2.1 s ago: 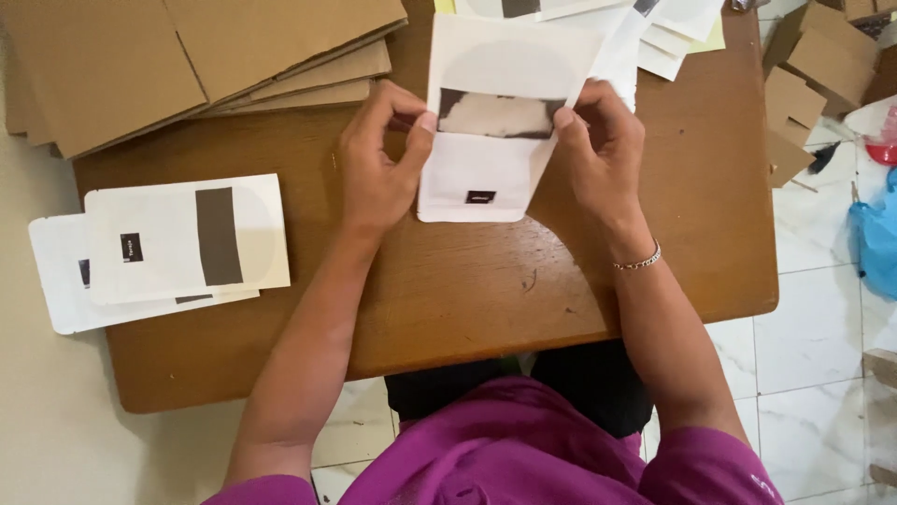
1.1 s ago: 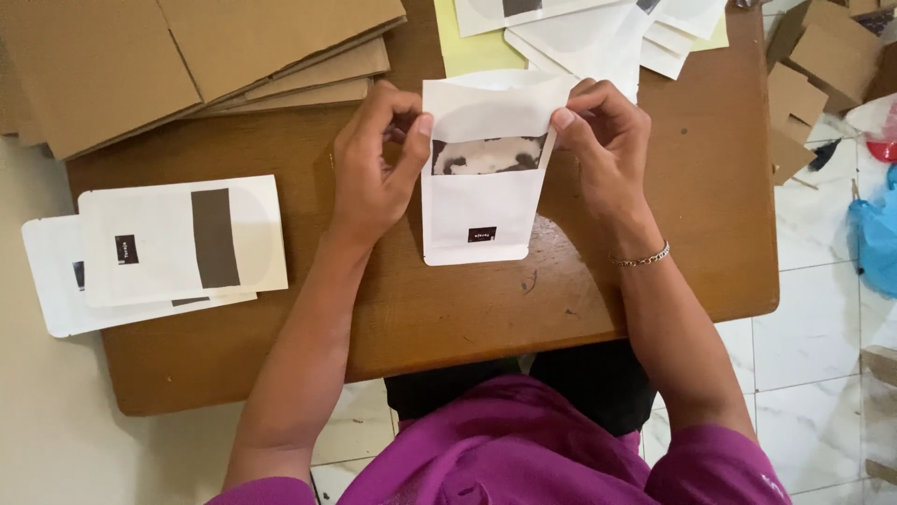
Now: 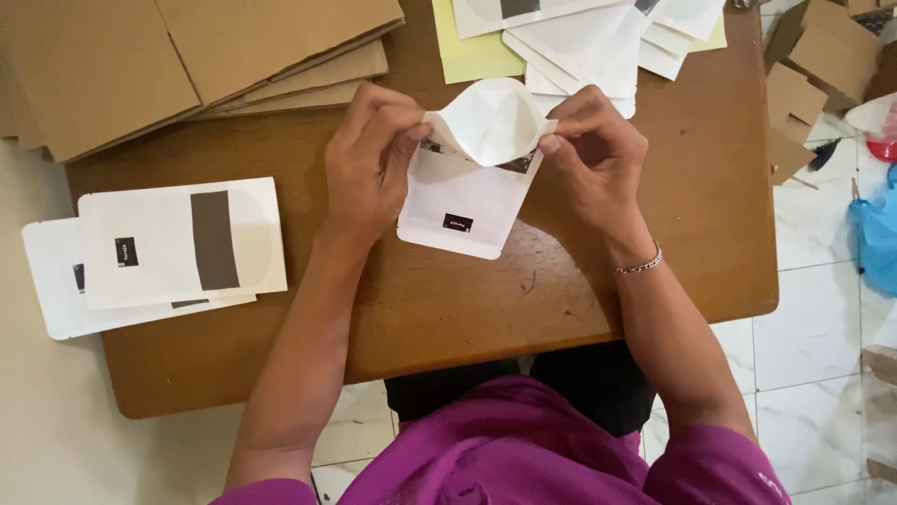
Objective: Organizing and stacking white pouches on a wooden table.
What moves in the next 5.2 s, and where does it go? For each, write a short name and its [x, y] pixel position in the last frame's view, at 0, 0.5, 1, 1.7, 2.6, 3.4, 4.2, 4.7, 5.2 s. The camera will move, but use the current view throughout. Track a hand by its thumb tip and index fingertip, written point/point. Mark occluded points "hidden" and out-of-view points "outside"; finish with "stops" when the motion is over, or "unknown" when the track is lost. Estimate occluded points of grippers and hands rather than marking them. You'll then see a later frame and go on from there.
white pouch with dark window and black label: [472, 178] [472, 179] [471, 182] [483, 176] [475, 178] [499, 174] [458, 69] [454, 121] [488, 78]
left hand: [417, 120]/[427, 128] [417, 111]/[420, 122] [421, 110]/[401, 54] [433, 118]/[422, 74] [424, 111]/[422, 108] [459, 100]/[446, 89] outside [372, 68]/[350, 46] [405, 90]/[399, 79]
right hand: [544, 139]/[551, 136] [540, 125]/[547, 133] [533, 130]/[536, 77] [555, 113]/[561, 107] [550, 106]/[551, 104] [594, 90]/[600, 76] [547, 78]/[540, 48] [509, 112]/[506, 96] [600, 41]/outside

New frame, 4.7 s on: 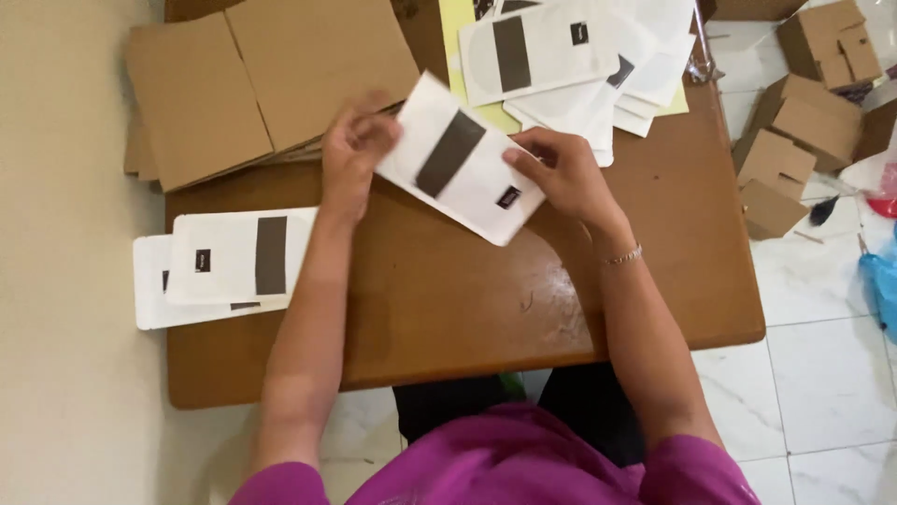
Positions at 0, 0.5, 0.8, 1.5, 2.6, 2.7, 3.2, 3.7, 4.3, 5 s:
white pouch with dark window and black label: [462, 163] [489, 131] [474, 91] [483, 107] [493, 118] [491, 117] [482, 114] [479, 112] [480, 118] [501, 102]
left hand: [402, 123]/[386, 109] [426, 141]/[422, 133] [426, 141]/[419, 123] [472, 174]/[465, 147] [451, 152]/[457, 138] [457, 151]/[457, 138] [452, 155]/[455, 135] [449, 157]/[453, 138] [427, 136]/[435, 133] [421, 132]/[425, 118]
right hand: [506, 157]/[504, 145] [572, 104]/[596, 70] [563, 130]/[517, 132] [522, 131]/[514, 139] [540, 131]/[533, 140] [543, 128]/[536, 136] [535, 129]/[527, 130] [529, 130]/[523, 125] [521, 138]/[518, 131] [528, 137]/[519, 139]

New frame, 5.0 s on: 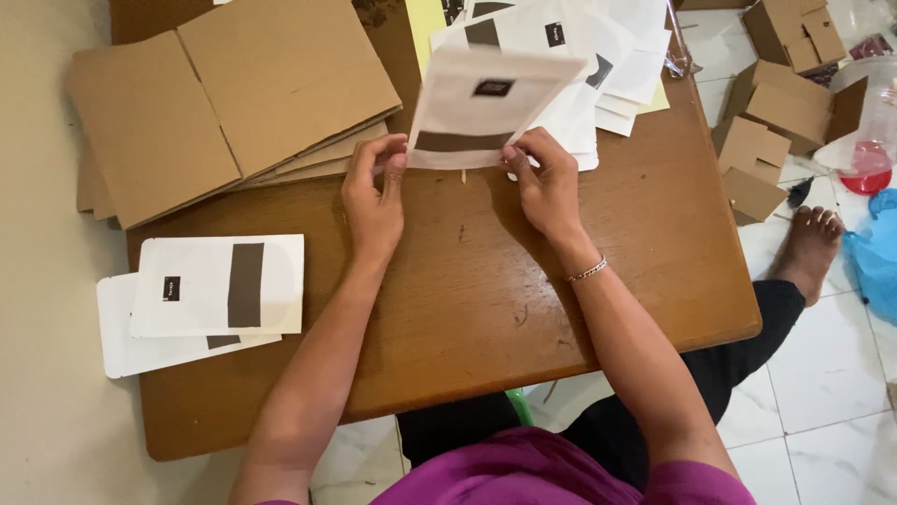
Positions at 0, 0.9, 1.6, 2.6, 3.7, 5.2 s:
white pouch with dark window and black label: [481, 114] [455, 114] [488, 114] [467, 139] [419, 122] [452, 143]
left hand: [399, 151]/[403, 136] [426, 163]/[421, 147] [427, 163]/[427, 151] [386, 147]/[390, 161] [449, 178]/[443, 156] [454, 178]/[452, 178]
right hand: [511, 147]/[502, 150] [475, 167]/[481, 153] [505, 147]/[508, 135] [525, 137]/[520, 127] [495, 154]/[495, 151] [494, 154]/[487, 145]

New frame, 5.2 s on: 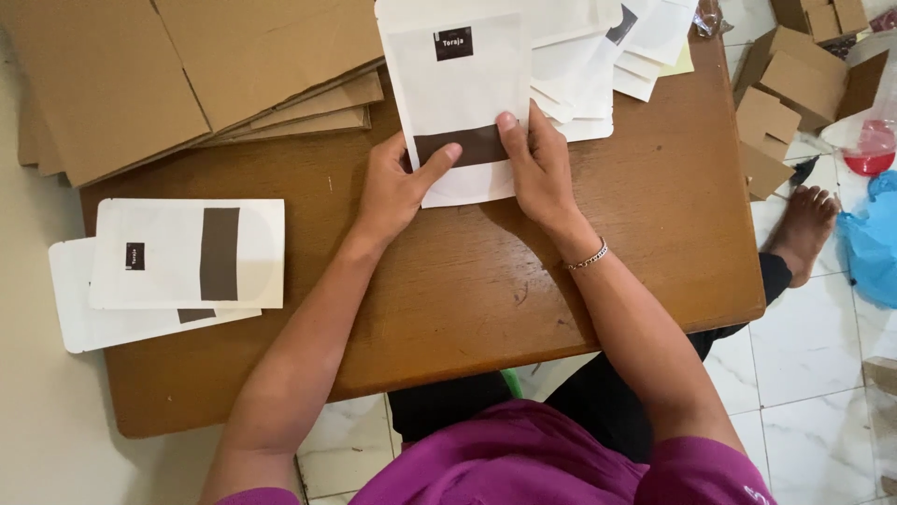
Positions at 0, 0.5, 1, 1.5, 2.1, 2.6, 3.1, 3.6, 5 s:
left hand: [460, 143]/[457, 143] [455, 151]/[463, 135] [454, 150]/[454, 134] [432, 124]/[436, 115] [404, 122]/[426, 117] [420, 135]/[435, 143] [461, 146]/[437, 116] [451, 138]/[432, 113] [438, 131]/[448, 133]
right hand: [506, 116]/[496, 105] [462, 146]/[497, 95] [453, 158]/[491, 105] [459, 151]/[488, 119] [464, 146]/[487, 125] [457, 138]/[500, 92] [511, 118]/[496, 127] [500, 126]/[496, 145] [499, 124]/[499, 114]

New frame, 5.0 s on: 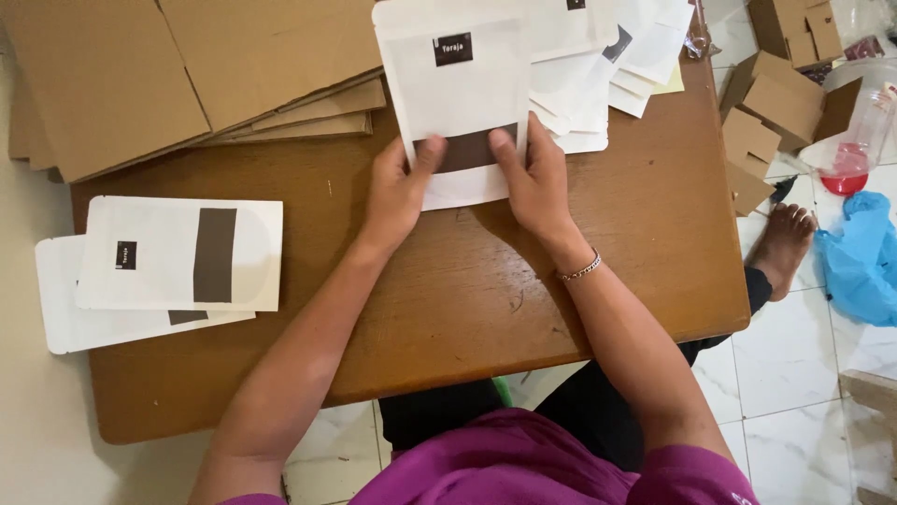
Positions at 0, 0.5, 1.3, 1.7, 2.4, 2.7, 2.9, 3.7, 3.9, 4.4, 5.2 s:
left hand: [441, 138]/[450, 140] [410, 130]/[431, 126] [456, 143]/[445, 137] [446, 140]/[440, 135] [416, 136]/[435, 135] [448, 144]/[444, 125] [421, 127]/[441, 125] [410, 124]/[441, 120] [411, 123]/[442, 120] [420, 125]/[446, 118] [463, 156]/[442, 119]
right hand: [500, 134]/[500, 124] [469, 147]/[486, 123] [506, 137]/[496, 139] [494, 145]/[493, 163] [483, 139]/[493, 106] [501, 138]/[489, 138] [503, 135]/[489, 140] [482, 145]/[488, 139] [490, 141]/[495, 134] [483, 134]/[494, 129] [506, 138]/[492, 146]

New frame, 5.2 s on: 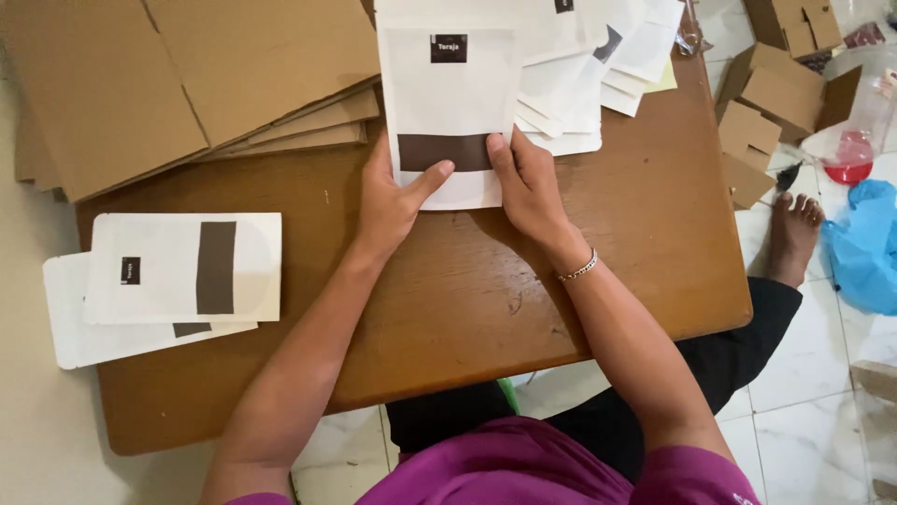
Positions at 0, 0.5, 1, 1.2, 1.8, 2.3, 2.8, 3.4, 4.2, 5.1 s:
white pouch with dark window and black label: [448, 105] [446, 109] [441, 114] [430, 119] [442, 118] [462, 123] [454, 116] [449, 110] [459, 117] [463, 108]
left hand: [455, 163]/[432, 127] [401, 128]/[429, 124] [408, 131]/[418, 115] [442, 146]/[429, 121] [458, 167]/[443, 152] [461, 164]/[452, 165] [454, 152]/[448, 154] [448, 156]/[440, 142] [429, 152]/[436, 163] [449, 164]/[468, 185]
right hand: [497, 142]/[484, 150] [496, 144]/[483, 149] [459, 165]/[475, 144] [476, 156]/[475, 152] [464, 154]/[480, 154] [484, 146]/[492, 151] [493, 137]/[486, 151] [486, 141]/[477, 158] [453, 157]/[486, 120] [441, 162]/[509, 82]

